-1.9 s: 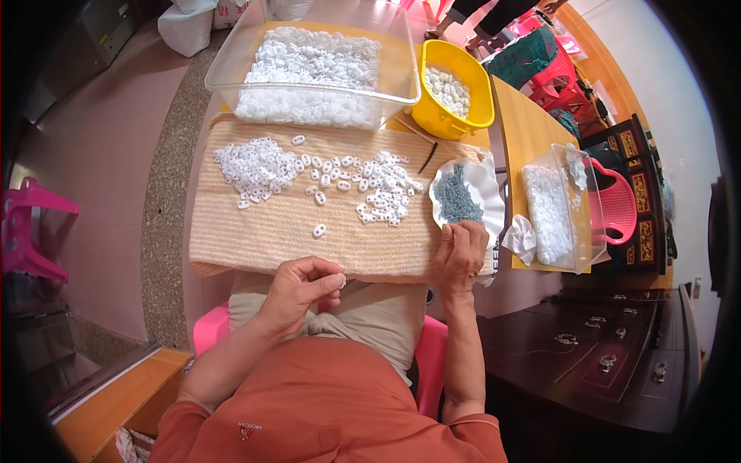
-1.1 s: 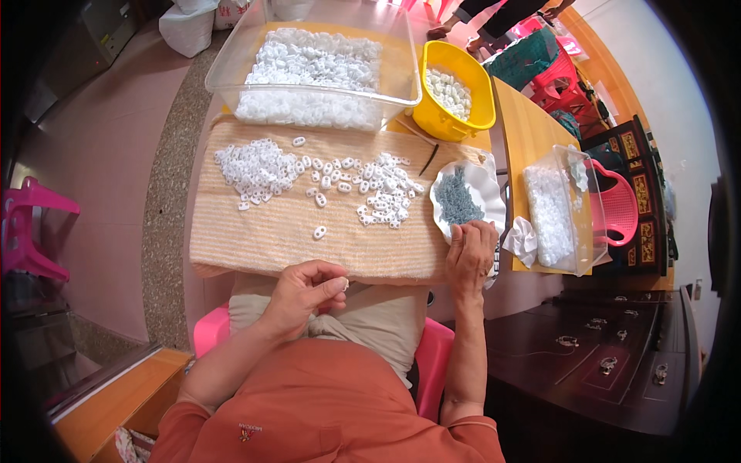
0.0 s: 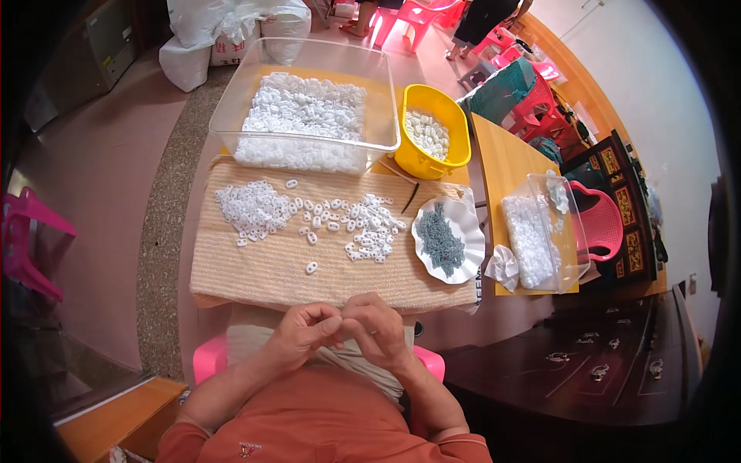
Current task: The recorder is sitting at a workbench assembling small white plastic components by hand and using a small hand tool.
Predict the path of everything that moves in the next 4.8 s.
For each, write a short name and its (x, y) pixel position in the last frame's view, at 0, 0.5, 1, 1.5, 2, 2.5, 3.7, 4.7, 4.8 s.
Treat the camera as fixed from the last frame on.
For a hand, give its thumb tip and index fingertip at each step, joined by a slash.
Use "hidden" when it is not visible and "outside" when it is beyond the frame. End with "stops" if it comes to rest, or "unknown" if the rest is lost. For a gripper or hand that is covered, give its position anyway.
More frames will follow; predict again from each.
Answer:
small white plastic insert: hidden hidden (333, 299) (335, 305) (335, 305) (333, 306) (309, 283) (296, 272) (296, 272)
left hand: (335, 318)/(343, 323) (330, 314)/(336, 315) (328, 304)/(330, 295) (329, 307)/(333, 299) (331, 309)/(335, 299) (332, 310)/(333, 302) (306, 288)/(307, 279) (293, 276)/(293, 271) (294, 276)/(294, 272)
right hand: (346, 321)/(348, 316) (345, 315)/(343, 308) (353, 303)/(350, 300) (348, 310)/(344, 305) (347, 308)/(345, 305) (342, 316)/(339, 315) (338, 281)/(334, 268) (334, 281)/(333, 272) (332, 279)/(332, 269)

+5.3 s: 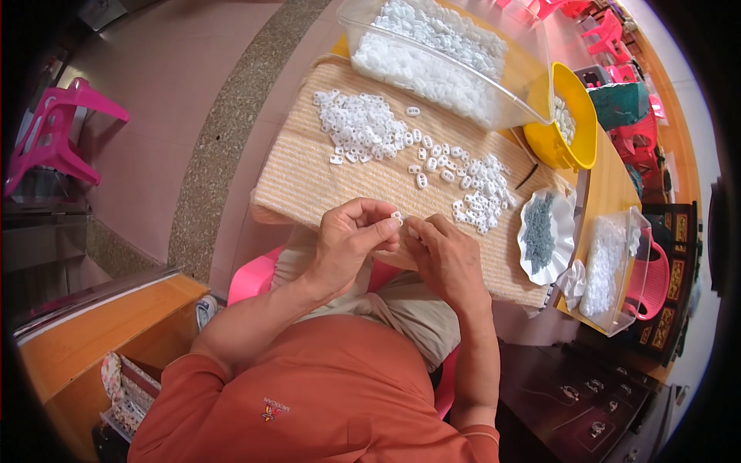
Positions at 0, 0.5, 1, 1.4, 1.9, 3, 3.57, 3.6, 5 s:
small white plastic insert: (397, 216) (402, 227) (408, 236) (409, 239) (409, 241) (411, 241) (412, 241) (412, 242) (405, 232)
white oval plastic shell with holes: (413, 233) (432, 236) (435, 235) (434, 234) (432, 234) (433, 237) (427, 247) (427, 247) hidden
left hand: (392, 221)/(393, 213) (399, 231)/(399, 222) (405, 240)/(407, 230) (405, 242)/(407, 233) (407, 245)/(408, 235) (407, 246)/(408, 236) (406, 249)/(410, 237) (406, 249)/(409, 237) (399, 239)/(400, 226)
right hand: (416, 240)/(414, 225) (429, 246)/(431, 226) (429, 249)/(429, 230) (428, 250)/(430, 233) (427, 253)/(426, 235) (435, 249)/(427, 236) (430, 253)/(416, 246) (430, 253)/(416, 246) (424, 248)/(425, 238)

